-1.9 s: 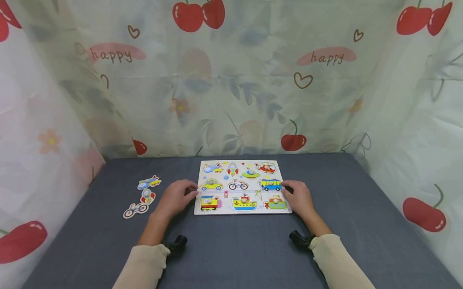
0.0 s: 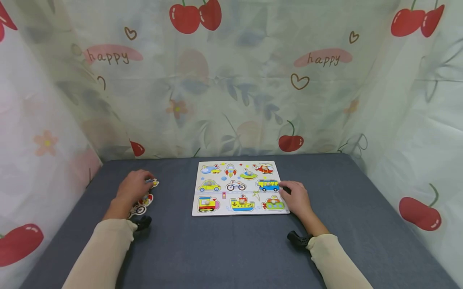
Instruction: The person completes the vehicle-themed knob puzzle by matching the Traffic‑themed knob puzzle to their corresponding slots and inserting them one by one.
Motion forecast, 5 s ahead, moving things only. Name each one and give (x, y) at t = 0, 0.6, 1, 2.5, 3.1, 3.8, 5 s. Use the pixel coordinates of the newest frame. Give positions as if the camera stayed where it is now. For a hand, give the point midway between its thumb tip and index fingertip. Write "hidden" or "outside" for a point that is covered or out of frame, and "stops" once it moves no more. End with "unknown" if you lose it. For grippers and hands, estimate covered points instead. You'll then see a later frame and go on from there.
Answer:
airplane puzzle piece: (149, 183) (148, 183) (149, 183) (190, 172) (208, 170) (212, 167) (212, 169)
left hand: (157, 180) (150, 181) (150, 180) (191, 170) (203, 169) (211, 166) (212, 168)

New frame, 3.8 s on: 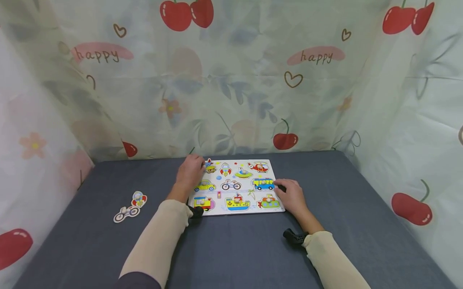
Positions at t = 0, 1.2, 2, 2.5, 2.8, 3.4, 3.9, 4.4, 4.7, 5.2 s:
left hand: (206, 166) (207, 168) (206, 167) (207, 170) (207, 170) (209, 172) (202, 178) (190, 185) (177, 184) (161, 183)

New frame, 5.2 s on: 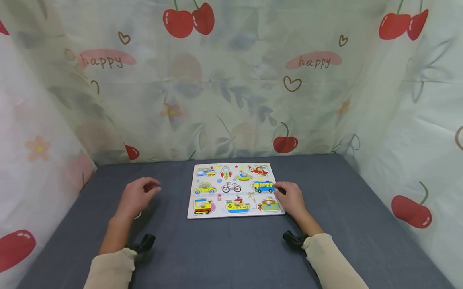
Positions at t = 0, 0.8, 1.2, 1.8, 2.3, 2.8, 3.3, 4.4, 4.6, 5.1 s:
rocket puzzle piece: hidden (141, 201) (141, 201) (141, 202) (142, 198) (149, 191) (160, 184) (188, 175) (194, 176) (207, 173)
left hand: (162, 186) (143, 196) (143, 199) (145, 198) (146, 195) (154, 188) (162, 183) (191, 174) (196, 175) (209, 172)

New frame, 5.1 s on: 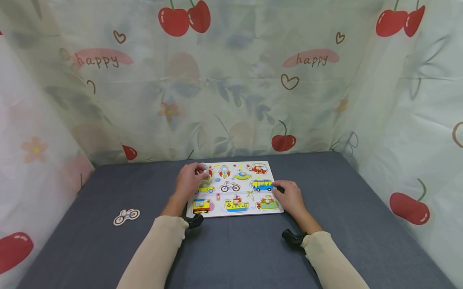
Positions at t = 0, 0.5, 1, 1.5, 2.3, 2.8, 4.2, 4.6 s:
rocket puzzle piece: (205, 173) (211, 172) (218, 171) (223, 170) stops
left hand: (207, 171) (214, 171) (220, 169) (223, 169) (226, 171) (228, 171) (225, 176) (218, 182)

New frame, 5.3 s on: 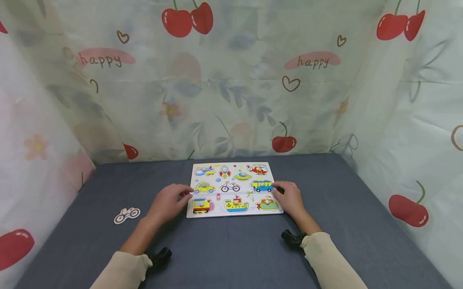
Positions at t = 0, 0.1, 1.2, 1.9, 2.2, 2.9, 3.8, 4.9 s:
bicycle puzzle piece: (127, 215) (127, 215) hidden (127, 214) (127, 214) (128, 212) (148, 207) (177, 201)
left hand: (194, 193) (192, 194) (154, 209) (136, 210) (133, 211) (133, 209) (154, 202) (183, 197)

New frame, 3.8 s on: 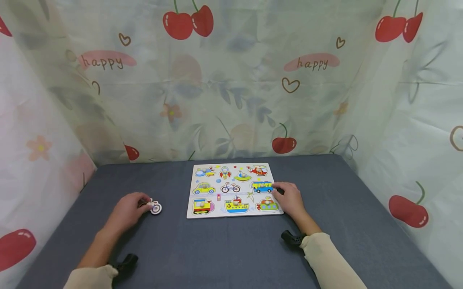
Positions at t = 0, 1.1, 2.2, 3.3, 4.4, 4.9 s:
bicycle puzzle piece: (149, 207) (178, 201) (208, 194) (226, 188) (231, 186) (231, 187)
left hand: (154, 203) (183, 198) (212, 191) (227, 186) (230, 184) (230, 185)

